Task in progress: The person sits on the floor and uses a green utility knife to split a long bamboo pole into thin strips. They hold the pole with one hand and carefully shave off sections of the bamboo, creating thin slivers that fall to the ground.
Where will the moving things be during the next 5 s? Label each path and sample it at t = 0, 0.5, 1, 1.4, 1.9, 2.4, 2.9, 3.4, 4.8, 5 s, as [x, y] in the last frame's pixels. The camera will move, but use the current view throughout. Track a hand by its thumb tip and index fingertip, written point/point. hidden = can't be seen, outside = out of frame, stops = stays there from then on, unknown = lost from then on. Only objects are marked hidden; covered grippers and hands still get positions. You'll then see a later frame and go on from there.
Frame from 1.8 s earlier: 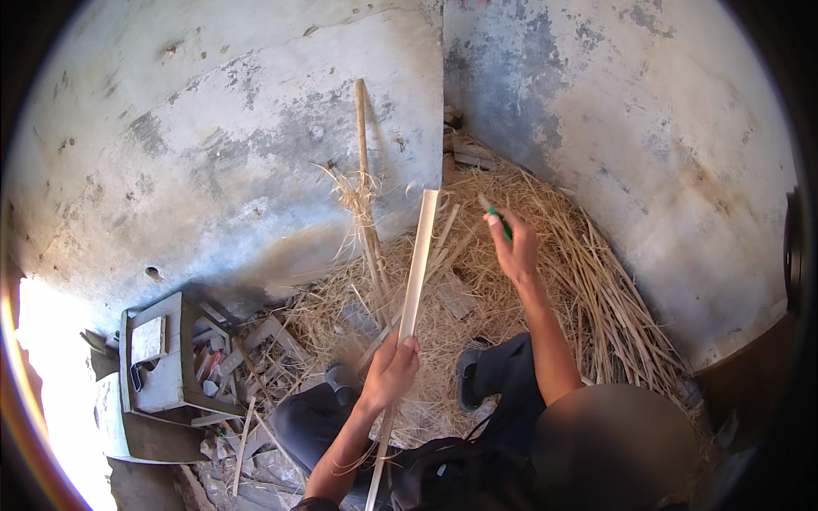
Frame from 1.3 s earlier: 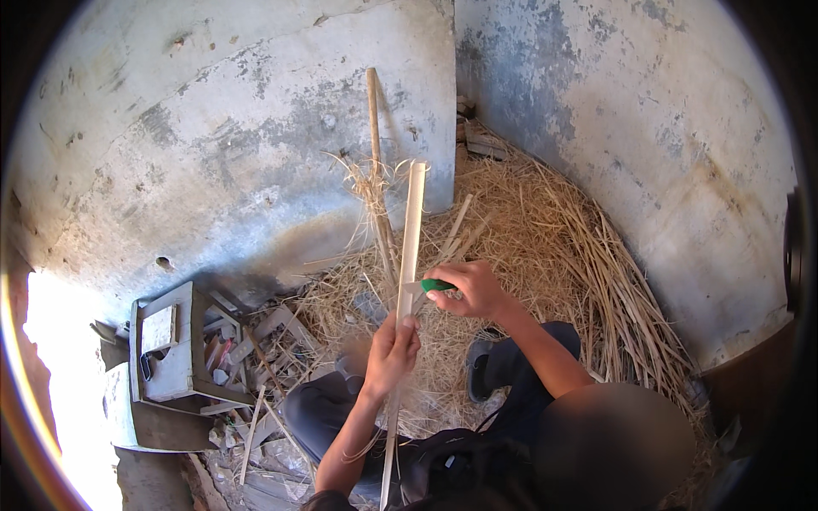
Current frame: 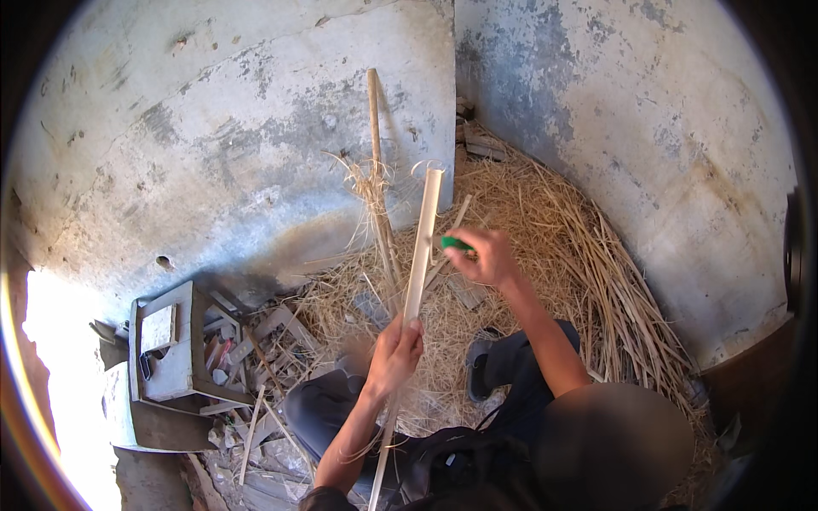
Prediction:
green utility knife: [452, 243] [468, 229] [449, 255] [445, 261] [447, 260] [454, 248] [554, 188] [438, 267] [478, 218] [458, 241]
long split bamboo strip: [410, 321] [413, 325] [412, 327] [412, 328] [413, 334] [406, 337] [411, 356] [401, 342] stops
left hand: [415, 320]/[421, 334] [418, 322]/[424, 336] [420, 291]/[434, 297] [419, 297]/[432, 308] [419, 308]/[429, 322] [417, 309]/[428, 322] [420, 333]/[428, 342] [408, 316]/[419, 326] [397, 314]/[407, 334] [398, 316]/[405, 339]
right hand: [448, 250]/[450, 237] [459, 235]/[460, 223] [445, 262]/[443, 246] [441, 268]/[438, 251] [440, 267]/[443, 251] [447, 256]/[449, 241] [541, 184]/[537, 183] [434, 272]/[435, 261] [473, 219]/[463, 217] [444, 244]/[430, 239]

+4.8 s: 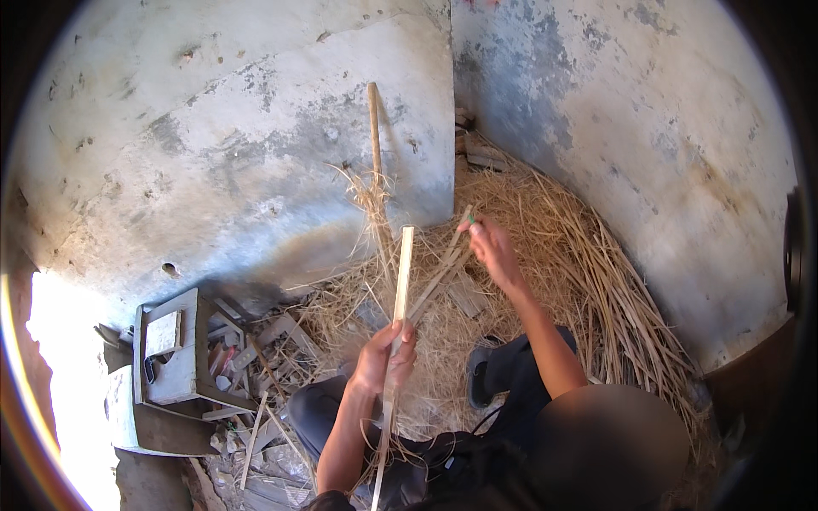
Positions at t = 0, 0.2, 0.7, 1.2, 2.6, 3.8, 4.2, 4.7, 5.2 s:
green utility knife: [474, 226] [454, 249] [485, 235] [469, 234] [444, 242] [413, 313] [413, 312] [413, 313] [416, 305]
long split bamboo strip: [395, 350] [399, 352] [439, 342] [401, 330] [399, 324] [391, 321] stops
left hand: [395, 319]/[405, 339] [396, 322]/[403, 344] [433, 352]/[441, 348] [415, 335]/[423, 342] [405, 335]/[405, 339] [399, 329]/[400, 334] stops
right hand: [469, 227]/[460, 226] [440, 252]/[427, 248] [464, 232]/[450, 226] [467, 235]/[456, 241] [445, 248]/[448, 246] [411, 320]/[414, 309] [411, 320]/[414, 308] [413, 319]/[415, 308] [414, 312]/[417, 301]

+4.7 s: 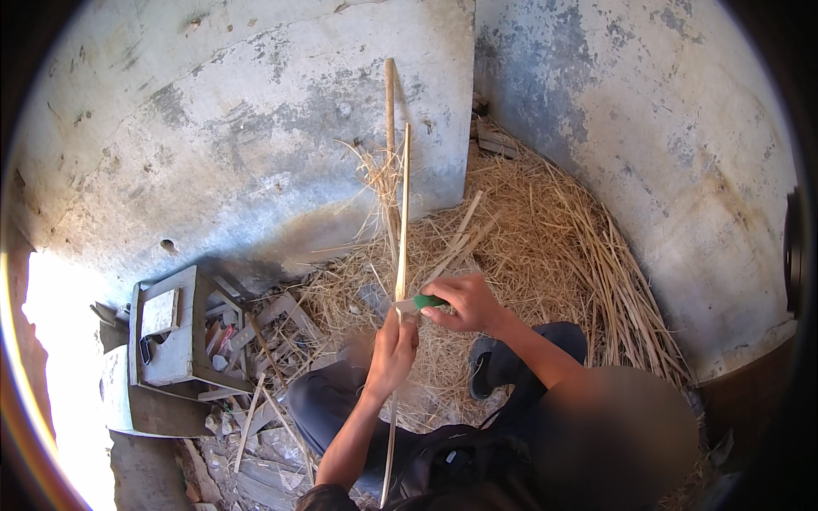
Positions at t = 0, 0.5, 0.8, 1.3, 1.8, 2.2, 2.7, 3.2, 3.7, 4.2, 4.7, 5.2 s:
green utility knife: [426, 301] [429, 294] [436, 280] [440, 282] [433, 306] [447, 335] [504, 316] [518, 263] [543, 224] [509, 304] [512, 320] [461, 373]
long split bamboo strip: [400, 308] [402, 309] [407, 309] [413, 312] [407, 306] [421, 329] [454, 375] [444, 388] [404, 382] [409, 368] [412, 366] [428, 354]
left hand: [409, 317]/[413, 323] [410, 317]/[413, 324] [416, 321]/[417, 326] [421, 326]/[410, 329] [418, 332]/[412, 332] [427, 361]/[419, 360] [456, 414]/[443, 410] [447, 425]/[433, 423] [412, 413]/[403, 420] [417, 403]/[409, 410] [419, 408]/[411, 411] [437, 396]/[427, 392]
right hand: [425, 309]/[428, 297] [427, 301]/[431, 289] [435, 288]/[438, 276] [438, 292]/[442, 280] [432, 317]/[434, 302] [445, 344]/[449, 327] [504, 319]/[507, 304] [512, 267]/[515, 253] [535, 227]/[537, 213] [503, 309]/[502, 277] [500, 330]/[502, 299] [456, 383]/[457, 364]

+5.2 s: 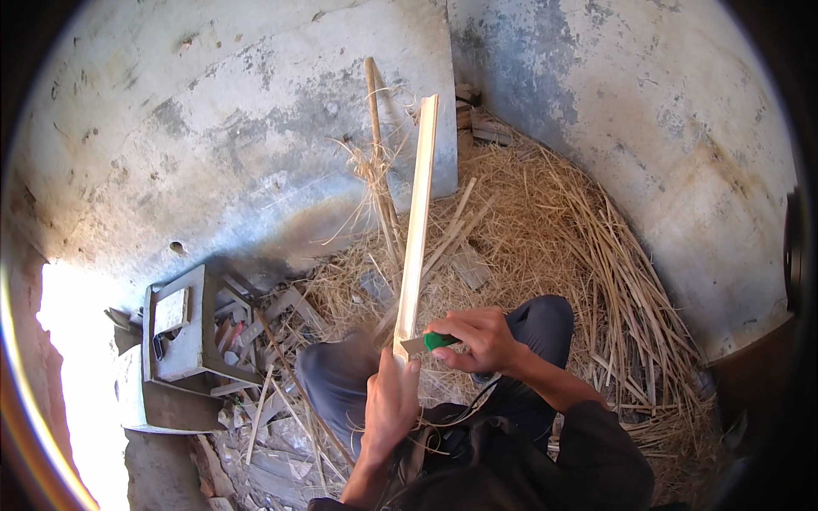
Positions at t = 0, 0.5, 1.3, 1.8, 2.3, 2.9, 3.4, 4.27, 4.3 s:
green utility knife: [437, 340] [439, 333] [501, 224] [514, 225] [447, 338] [450, 335] [448, 328] [532, 200] [535, 202]
long split bamboo strip: [405, 322] [409, 329] [425, 364] [407, 356] [420, 328] [421, 330] [418, 337] [427, 392] [421, 387]
left hand: [414, 362]/[406, 360] [417, 365]/[409, 366] [423, 403]/[419, 397] [415, 387]/[401, 391] [429, 363]/[410, 367] [428, 368]/[422, 364] [421, 375]/[417, 374] [419, 426]/[406, 428] [416, 422]/[403, 425]
right hand: [433, 349]/[432, 330] [439, 344]/[435, 321] [494, 226]/[495, 212] [505, 229]/[507, 223] [442, 347]/[445, 327] [444, 346]/[447, 326] [448, 337]/[450, 317] [521, 202]/[518, 198] [523, 203]/[519, 198]

